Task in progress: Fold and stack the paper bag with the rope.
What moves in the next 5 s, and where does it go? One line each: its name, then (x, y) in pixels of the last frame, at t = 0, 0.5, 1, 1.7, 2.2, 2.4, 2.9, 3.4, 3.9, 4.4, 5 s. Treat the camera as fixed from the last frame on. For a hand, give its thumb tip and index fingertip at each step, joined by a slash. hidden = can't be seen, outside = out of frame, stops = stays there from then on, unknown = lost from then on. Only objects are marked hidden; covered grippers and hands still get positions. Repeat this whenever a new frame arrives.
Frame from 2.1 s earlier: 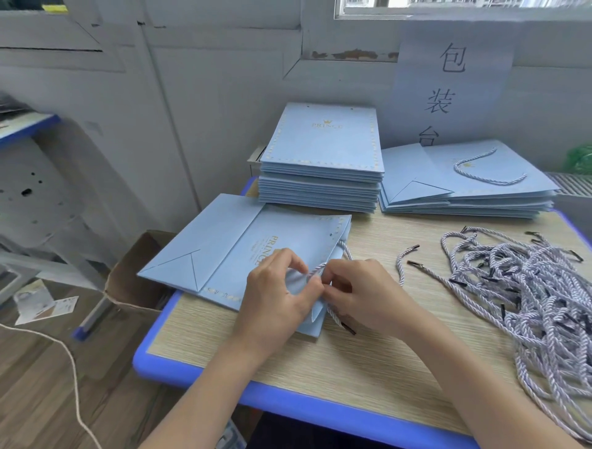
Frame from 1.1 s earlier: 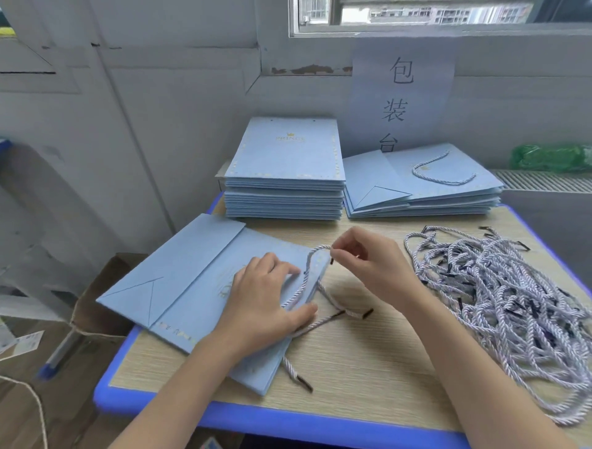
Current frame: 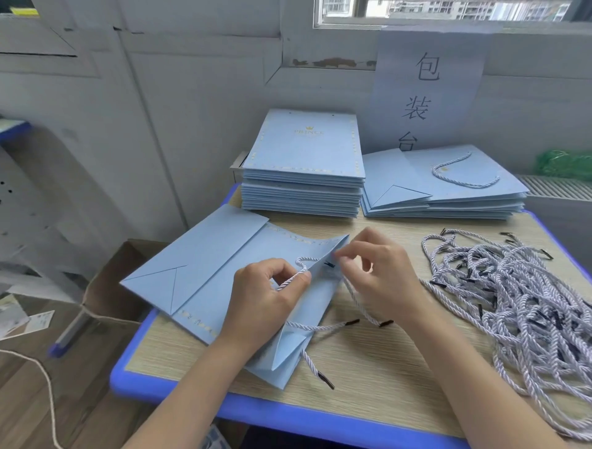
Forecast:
light blue paper bag: (233, 285) (218, 278) (239, 260) (375, 181) (370, 192) (371, 190) (370, 191) (346, 194) (378, 200) (342, 319) (337, 332)
twisted white rope handle: (298, 273) (301, 272) (330, 268) (293, 84) (283, 140) (281, 143) (277, 146) (300, 163) (323, 250) (340, 308) (341, 320)
left hand: (306, 272)/(299, 293) (311, 279)/(303, 277) (333, 206)/(329, 220) (256, 89)/(255, 98) (264, 159)/(265, 168) (266, 161)/(266, 172) (264, 164)/(263, 176) (297, 107)/(293, 110) (309, 78)/(293, 52) (299, 222)/(282, 208) (316, 252)/(315, 216)
right hand: (340, 255)/(331, 261) (352, 248)/(367, 257) (339, 216)/(360, 223) (483, 53)/(495, 66) (451, 170)/(455, 188) (447, 165)/(451, 192) (451, 165)/(459, 173) (465, 99)/(459, 110) (464, 64)/(492, 112) (394, 223)/(413, 233) (319, 247)/(317, 220)

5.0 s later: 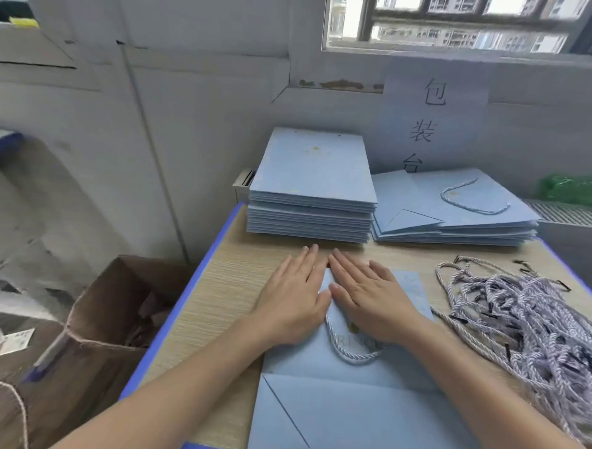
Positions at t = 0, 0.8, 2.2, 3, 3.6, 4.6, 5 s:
light blue paper bag: (350, 370) (354, 366) (459, 143) (434, 199) (452, 202) stops
light blue paper bag: (314, 164) (314, 164) (314, 164) (314, 164) (314, 164) (335, 247) (285, 332)
twisted white rope handle: (350, 358) (350, 358) hidden (447, 205) stops
left hand: (328, 283)/(325, 244) (359, 283)/(353, 249) (413, 118)/(417, 78) (425, 217)/(422, 216) (361, 174)/(361, 171) (251, 232)/(264, 212) (382, 328)/(346, 290)
right hand: (333, 279)/(327, 249) (368, 274)/(359, 254) (531, 80)/(537, 70) (485, 212)/(503, 206) (440, 188)/(429, 188) (428, 211)/(436, 201) (408, 312)/(406, 318)

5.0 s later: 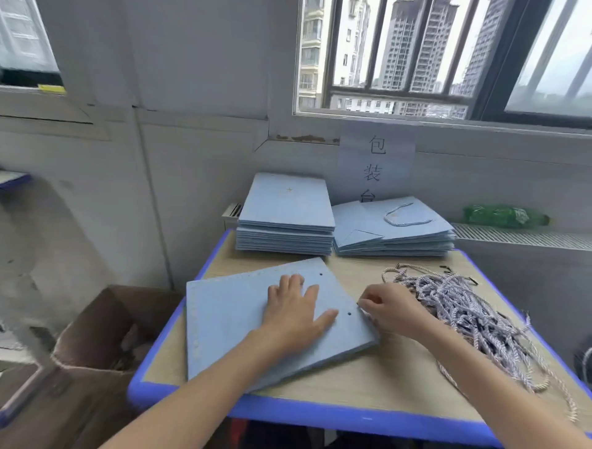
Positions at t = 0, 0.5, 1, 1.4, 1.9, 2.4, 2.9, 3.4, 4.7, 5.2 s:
light blue paper bag: (268, 319) (248, 302) (247, 298) (249, 297) (249, 297) (243, 294) (236, 291) (235, 294) (242, 313) (241, 315)
twisted white rope handle: (366, 313) (340, 296) (388, 324) (381, 325) (384, 323) (308, 301) (315, 319) (330, 304) (314, 295) (308, 301)
left hand: (340, 308)/(316, 288) (298, 310)/(310, 291) (331, 343)/(308, 294) (327, 338)/(315, 305) (318, 331)/(305, 325) (291, 308)/(286, 330) (301, 327)/(298, 295) (311, 301)/(302, 286) (331, 327)/(317, 299) (329, 322)/(316, 303)
right hand: (361, 300)/(360, 306) (339, 297)/(337, 297) (315, 314)/(315, 319) (311, 320)/(309, 323) (312, 317)/(303, 318) (297, 316)/(300, 328) (339, 326)/(344, 329) (347, 291)/(340, 291) (317, 293)/(319, 295) (316, 301)/(317, 299)

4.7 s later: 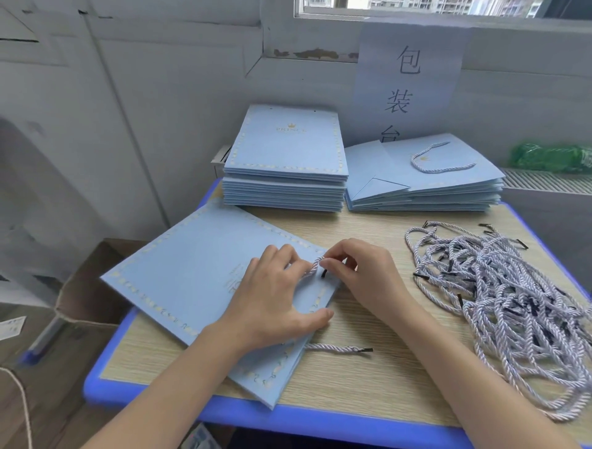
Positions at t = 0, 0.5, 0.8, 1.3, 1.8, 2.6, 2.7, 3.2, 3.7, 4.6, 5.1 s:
light blue paper bag: (224, 289) (222, 291) (222, 291) (222, 285) (215, 274) (218, 269) (214, 264) (227, 212) (253, 290) stops
twisted white rope handle: (314, 267) (308, 275) (304, 281) (305, 269) (299, 271) (295, 287) (303, 279) (397, 332) (308, 384) stops
twisted white rope handle: hidden hidden hidden hidden hidden hidden hidden hidden (426, 292) (362, 251) (342, 272)
left hand: (335, 311)/(320, 269) (333, 305)/(318, 274) (332, 302)/(319, 274) (312, 273)/(297, 290) (323, 277)/(296, 269) (256, 344)/(263, 318) (271, 314)/(270, 301) (319, 230)/(337, 206) (380, 330)/(345, 287) (300, 224)/(301, 234) (328, 250)/(331, 258)
right hand: (320, 262)/(322, 264) (318, 271)/(319, 269) (320, 276)/(316, 274) (324, 271)/(324, 269) (363, 251)/(371, 259) (331, 313)/(307, 296) (321, 322)/(297, 293) (361, 153)/(363, 173) (399, 256)/(395, 262) (425, 281)/(416, 280) (353, 256)/(343, 241)

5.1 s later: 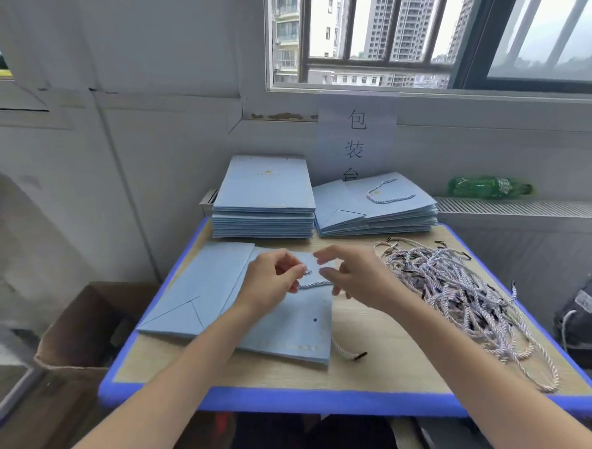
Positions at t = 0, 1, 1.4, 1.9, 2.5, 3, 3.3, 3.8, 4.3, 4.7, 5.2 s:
light blue paper bag: (240, 301) (234, 291) (232, 293) (231, 293) (230, 288) (226, 287) (223, 290) (223, 294) (238, 301) stops
twisted white rope handle: (314, 285) (351, 288) (342, 288) (330, 285) (312, 271) (301, 279) (310, 291) (310, 291) (317, 275) (313, 285) (307, 289)
left hand: (301, 266)/(303, 271) (303, 329)/(288, 287) (299, 326)/(286, 295) (293, 330)/(284, 301) (268, 292)/(257, 322) (276, 304)/(266, 304) (298, 294)/(284, 275) (291, 267)/(295, 268) (327, 309)/(309, 289) (327, 309)/(315, 288) (323, 306)/(310, 292)
right hand: (320, 268)/(312, 257) (292, 309)/(281, 316) (292, 306)/(285, 315) (280, 317)/(271, 326) (279, 306)/(283, 316) (299, 312)/(305, 321) (335, 274)/(330, 281) (334, 288)/(338, 288) (327, 273)/(328, 267) (318, 281)/(314, 280) (310, 285)/(312, 283)

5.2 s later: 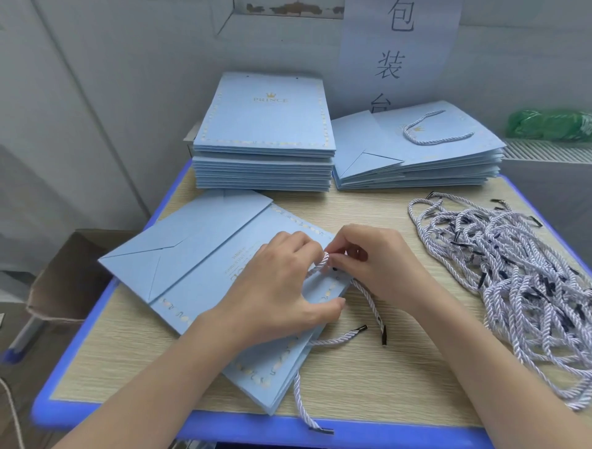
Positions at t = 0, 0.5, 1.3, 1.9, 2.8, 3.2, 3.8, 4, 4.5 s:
light blue paper bag: (229, 285) (229, 275) (224, 264) (206, 251) (346, 166) (386, 186) (341, 136) (349, 128) (354, 145)
twisted white rope handle: (302, 405) (302, 405) (302, 405) (299, 371) (490, 14) (459, 90) outside outside (486, 69)
twisted white rope handle: (321, 262) (314, 244) (311, 257) (297, 244) (250, 84) (260, 110) outside outside (283, 90)
left hand: (346, 299)/(325, 270) (316, 246)/(298, 268) (325, 265)/(309, 263) (313, 178)/(298, 198) (214, 63)/(200, 75) (215, 90)/(216, 94) outside outside (260, 101)/(257, 109)
right hand: (325, 259)/(329, 260) (350, 235)/(343, 234) (352, 246)/(374, 253) (324, 198)/(318, 237) (460, 72)/(474, 84) (442, 118)/(458, 134) outside outside (449, 119)/(462, 131)

